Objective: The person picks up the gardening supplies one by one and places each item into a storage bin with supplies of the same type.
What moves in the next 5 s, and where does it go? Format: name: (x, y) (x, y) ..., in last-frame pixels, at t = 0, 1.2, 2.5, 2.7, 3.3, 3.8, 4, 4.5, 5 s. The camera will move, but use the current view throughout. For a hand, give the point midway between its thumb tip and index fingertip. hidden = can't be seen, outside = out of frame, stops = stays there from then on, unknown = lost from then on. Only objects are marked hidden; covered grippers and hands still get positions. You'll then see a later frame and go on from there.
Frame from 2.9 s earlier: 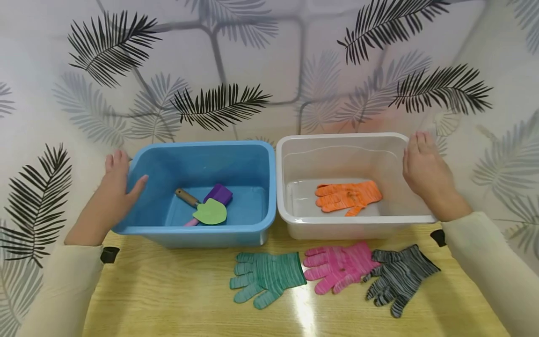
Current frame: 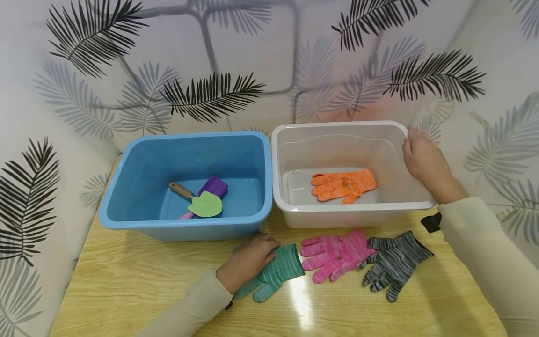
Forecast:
green knit glove: (275, 271) (275, 277) (310, 257) (313, 251) (326, 214) (332, 164) (334, 155) (338, 137) (337, 146)
left hand: (279, 244) (281, 250) (301, 241) (303, 236) (314, 199) (321, 150) (323, 134) (332, 120) (335, 132)

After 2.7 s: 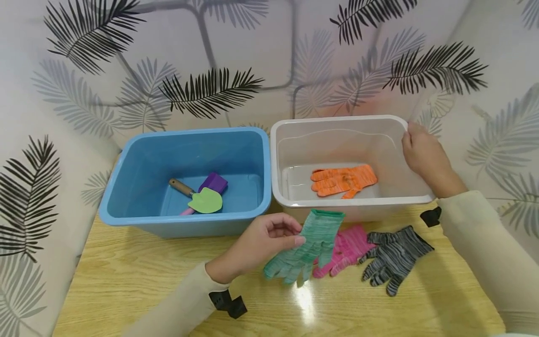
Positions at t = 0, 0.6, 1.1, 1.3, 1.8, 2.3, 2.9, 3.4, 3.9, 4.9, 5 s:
green knit glove: (310, 244) (323, 206) (328, 156) (330, 148) (335, 131) (335, 141) (337, 156) (329, 166) (324, 179) (331, 187) (331, 187)
left hand: (301, 231) (312, 193) (319, 143) (321, 128) (330, 114) (334, 127) (338, 144) (332, 155) stops

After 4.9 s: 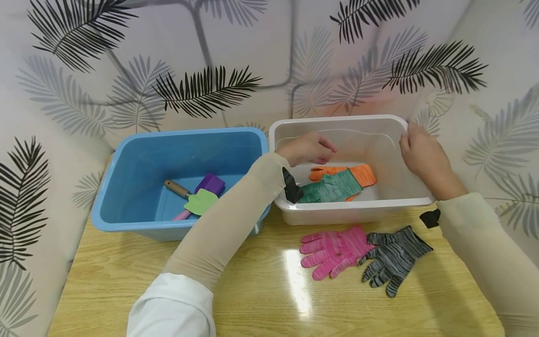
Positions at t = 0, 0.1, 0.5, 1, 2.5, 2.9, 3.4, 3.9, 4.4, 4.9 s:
pink knit glove: (337, 251) (337, 251) (337, 251) (337, 251) (337, 251) (348, 250) (348, 254) (346, 266) stops
left hand: (330, 155) (331, 155) (336, 151) (356, 151) (353, 239) (344, 237) (339, 232) (339, 240) stops

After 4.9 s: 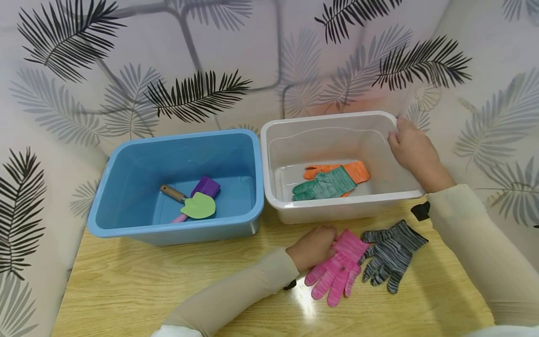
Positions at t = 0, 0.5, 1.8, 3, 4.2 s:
pink knit glove: (340, 266) (340, 268) (346, 255) (367, 214) (335, 147)
left hand: (333, 240) (333, 242) (346, 240) (359, 201) (336, 133)

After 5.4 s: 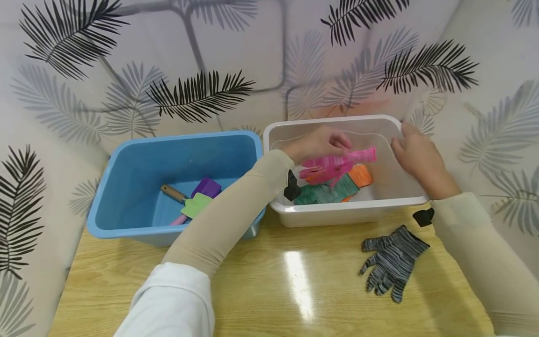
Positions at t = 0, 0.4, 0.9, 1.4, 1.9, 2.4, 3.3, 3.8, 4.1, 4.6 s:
pink knit glove: (337, 164) (334, 174) (332, 186) stops
left hand: (343, 153) (342, 160) (339, 175) (337, 181) (334, 176) (341, 174) (353, 153) (379, 178) (386, 195) (390, 229)

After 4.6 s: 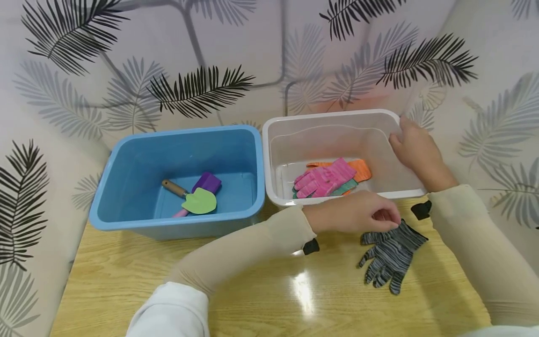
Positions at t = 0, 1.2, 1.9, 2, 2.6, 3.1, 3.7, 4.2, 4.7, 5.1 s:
left hand: (388, 222) (368, 231) (369, 228) (370, 228) (370, 229) (371, 232) (372, 235) (371, 240) (370, 237) (375, 237)

